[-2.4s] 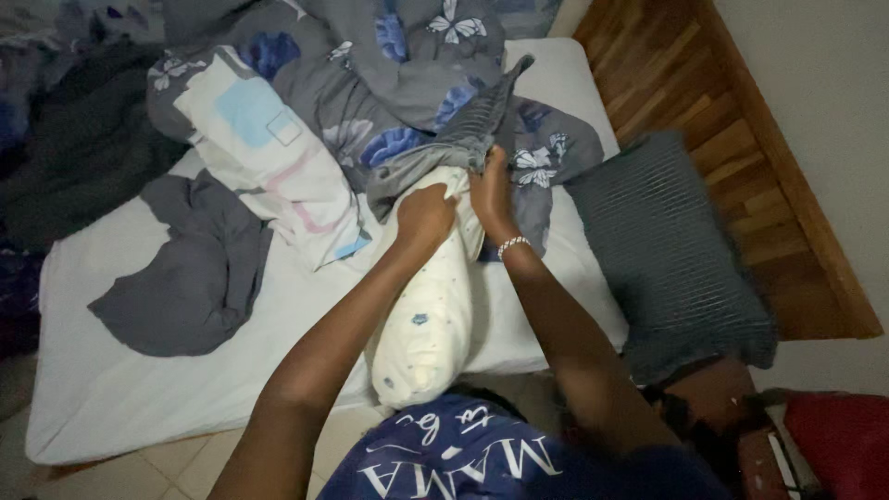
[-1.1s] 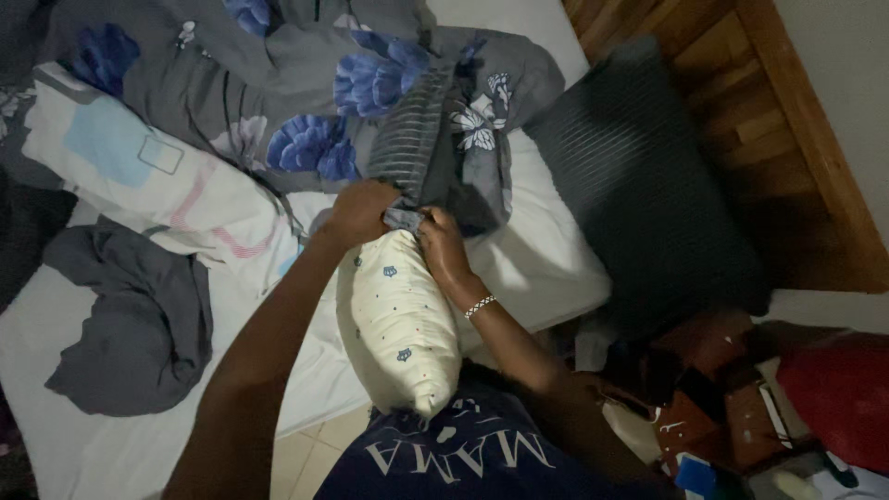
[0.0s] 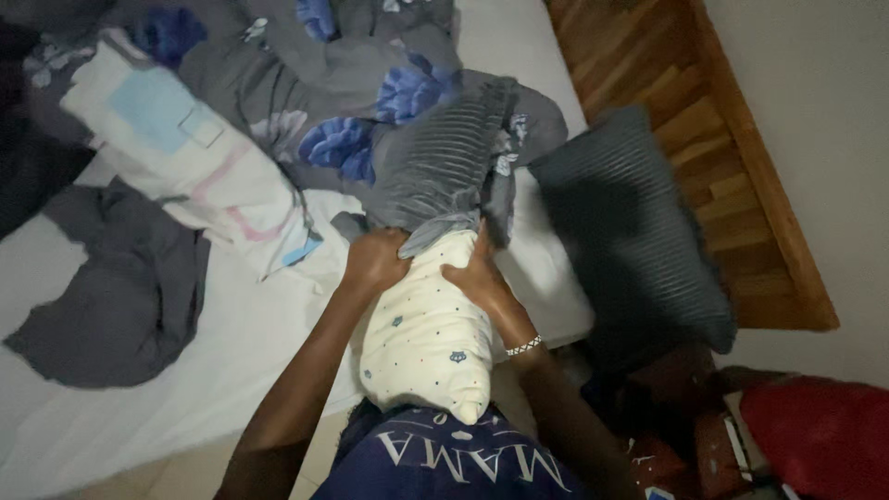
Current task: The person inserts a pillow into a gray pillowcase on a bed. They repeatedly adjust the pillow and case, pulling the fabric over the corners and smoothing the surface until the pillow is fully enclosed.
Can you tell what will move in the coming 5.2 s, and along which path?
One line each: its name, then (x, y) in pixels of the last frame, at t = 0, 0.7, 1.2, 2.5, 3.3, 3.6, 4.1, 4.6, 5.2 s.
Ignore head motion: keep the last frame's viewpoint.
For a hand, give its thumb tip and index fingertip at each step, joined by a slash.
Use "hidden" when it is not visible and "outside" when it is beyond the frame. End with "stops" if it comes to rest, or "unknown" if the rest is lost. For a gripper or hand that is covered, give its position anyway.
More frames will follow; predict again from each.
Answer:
cream patterned pillow: (428, 319) (418, 356) (401, 366) (369, 368) (384, 351) (381, 351) (379, 343) stops
gray ribbed pillowcase: (438, 164) (427, 178) (417, 150) (355, 149) (370, 126) (367, 133) (362, 127) (372, 131) (348, 139)
left hand: (406, 253)/(406, 239) (414, 288)/(412, 280) (396, 249)/(390, 224) (345, 270)/(345, 255) (357, 282)/(361, 266) (353, 277)/(352, 263) (345, 268)/(349, 250) (400, 260)/(365, 224) (373, 270)/(370, 256)
right hand: (439, 268)/(486, 218) (467, 248)/(469, 221) (408, 269)/(419, 245) (379, 266)/(387, 251) (401, 278)/(414, 246) (429, 271)/(426, 227) (386, 247)/(397, 223) (388, 239)/(392, 227) (387, 243)/(388, 222)

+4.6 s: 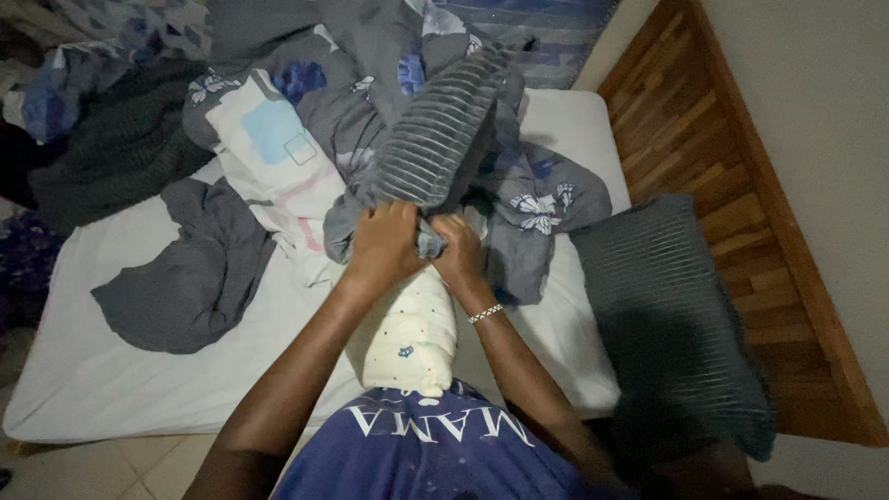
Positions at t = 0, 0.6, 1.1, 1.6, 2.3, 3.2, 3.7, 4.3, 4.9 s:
cream patterned pillow: (413, 326) (409, 332) (393, 336) (371, 341) (371, 370) (379, 370) (376, 364) stops
gray ribbed pillowcase: (433, 146) (412, 155) (380, 165) (375, 173) (365, 208) (369, 202) (358, 197) (361, 201) (330, 200)
left hand: (436, 249)/(414, 214) (412, 254)/(413, 239) (382, 256)/(376, 244) (325, 278)/(313, 267) (321, 306)/(306, 287) (384, 309)/(375, 309) (381, 309)/(377, 302) (352, 315)/(347, 304) (368, 295)/(367, 286)
right hand: (428, 239)/(434, 229) (424, 255)/(429, 236) (414, 259)/(416, 256) (402, 264)/(406, 260) (390, 309)/(388, 301) (393, 313)/(391, 303) (403, 295)/(396, 281) (406, 290)/(405, 277) (378, 298)/(371, 279)

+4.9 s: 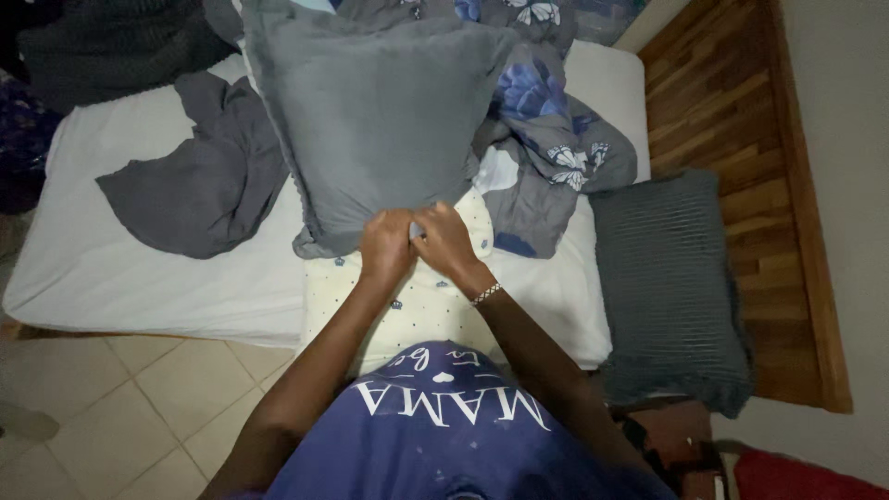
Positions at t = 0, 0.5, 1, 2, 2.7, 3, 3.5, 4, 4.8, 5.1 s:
cream patterned pillow: (417, 301) (415, 300) (412, 297) (426, 290) (439, 275) (459, 268) (455, 289) (475, 269) stops
gray ribbed pillowcase: (382, 125) (380, 124) (370, 125) (380, 120) (360, 114) (368, 137) (370, 196) (367, 188) (363, 198) (372, 192)
left hand: (412, 233)/(413, 223) (412, 231)/(414, 229) (402, 237)/(405, 230) (426, 222)/(421, 201) (405, 197)/(395, 174) (408, 208)/(394, 187) (395, 241)/(390, 224) (410, 224)/(389, 215) (428, 241)/(425, 234) (436, 236)/(423, 228)
right hand: (418, 237)/(412, 217) (435, 225)/(436, 204) (440, 217)/(434, 202) (439, 224)/(468, 187) (446, 202)/(460, 186) (440, 212)/(452, 175) (419, 250)/(424, 225) (411, 250)/(418, 219) (411, 261)/(412, 255) (411, 248)/(412, 245)

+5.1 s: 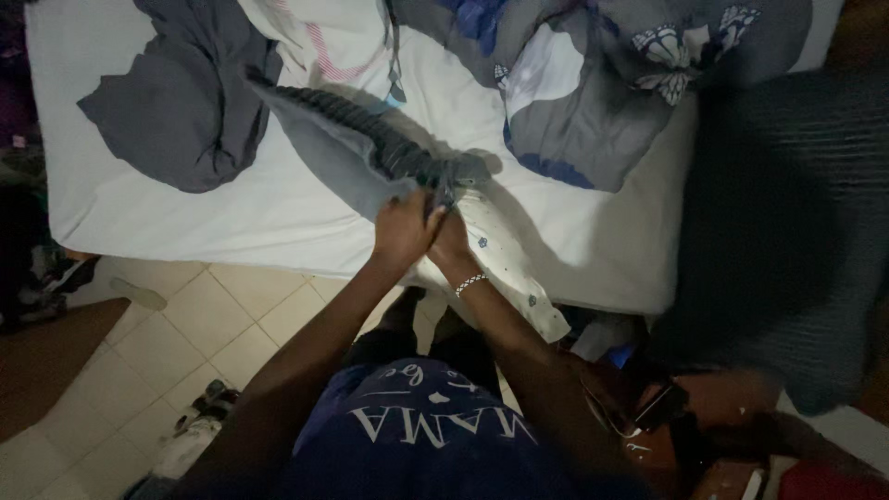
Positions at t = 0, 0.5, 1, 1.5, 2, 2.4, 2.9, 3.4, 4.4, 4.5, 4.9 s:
cream patterned pillow: (492, 257) (494, 261) (495, 266) (496, 265) (499, 262) (495, 264) (503, 278) (503, 276) (522, 262) (530, 258) (534, 260)
gray ribbed pillowcase: (358, 146) (358, 152) (361, 161) (363, 155) (368, 158) (362, 168) (370, 176) (363, 185) (377, 158) (389, 153) (390, 155)
left hand: (440, 210)/(426, 196) (413, 209)/(411, 203) (403, 217)/(395, 203) (402, 221)/(404, 203) (429, 218)/(421, 196) (427, 191)/(417, 181) (455, 233)/(450, 228) (446, 239)/(435, 219) (458, 226)/(455, 218) (458, 229)/(454, 217) (460, 236)/(454, 221)
right hand: (413, 217)/(417, 208) (430, 227)/(428, 208) (411, 234)/(418, 211) (434, 252)/(429, 230) (442, 244)/(438, 234) (423, 257)/(425, 246) (421, 265)/(419, 244) (433, 299)/(438, 259) (456, 230)/(465, 209) (466, 224)/(481, 202) (464, 235)/(474, 221)

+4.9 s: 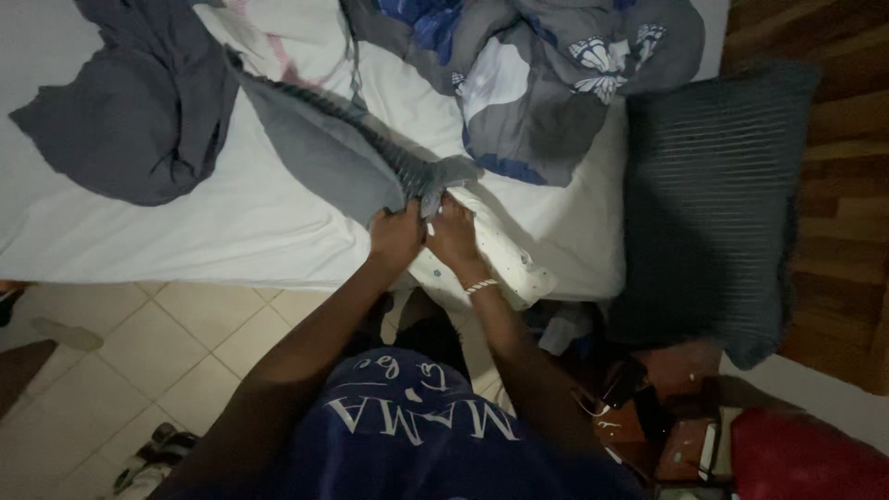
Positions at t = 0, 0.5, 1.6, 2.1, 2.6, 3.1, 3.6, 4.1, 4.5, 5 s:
cream patterned pillow: (492, 250) (458, 271) (427, 296) (437, 278) (434, 266) (429, 282) (425, 292) (442, 280) (438, 277) (442, 294)
gray ribbed pillowcase: (347, 153) (344, 170) (334, 192) (359, 188) (352, 178) (356, 179) (351, 181) (350, 182) (351, 183) (391, 172)
left hand: (421, 231)/(413, 216) (420, 234)/(425, 219) (396, 240)/(351, 224) (362, 249)/(343, 219) (349, 244)/(344, 227) (387, 187)/(370, 194) (396, 231)/(393, 210) (388, 234)/(391, 220) (390, 231)/(390, 217) (374, 246)/(375, 219)
right hand: (424, 230)/(432, 215) (447, 259)/(465, 219) (379, 281)/(394, 255) (454, 218)/(452, 201) (464, 223)/(479, 210) (393, 235)/(413, 203) (401, 272)/(402, 242) (436, 209)/(413, 192) (446, 207)/(436, 187) (473, 221)/(462, 195)

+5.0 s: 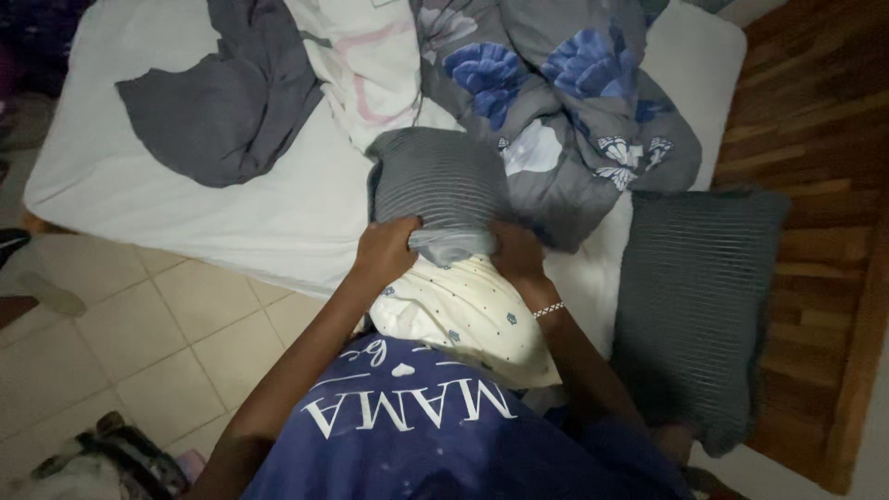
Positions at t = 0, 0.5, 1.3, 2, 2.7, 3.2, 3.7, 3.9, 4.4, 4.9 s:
cream patterned pillow: (458, 308) (449, 275) (408, 289) (412, 298) (411, 290) (403, 292) (396, 282) (401, 283) (421, 286) (422, 290)
gray ribbed pillowcase: (438, 192) (431, 161) (393, 197) (419, 202) (434, 197) (413, 194) (408, 195) (406, 193) (428, 182) (409, 191)
left hand: (412, 249)/(418, 227) (399, 183)/(401, 165) (355, 228)/(360, 211) (353, 239)/(350, 215) (359, 231)/(356, 210) (384, 222)/(388, 206) (356, 225)/(344, 210) (369, 219)/(375, 229) (402, 218)/(407, 206) (393, 234)/(402, 225)
right hand: (495, 252)/(490, 227) (474, 178)/(473, 154) (457, 249)/(466, 227) (468, 269)/(479, 248) (465, 284)/(480, 269) (405, 230)/(409, 200) (408, 248)/(414, 227) (404, 242)/(417, 218) (379, 204)/(390, 198) (385, 247)/(393, 229)

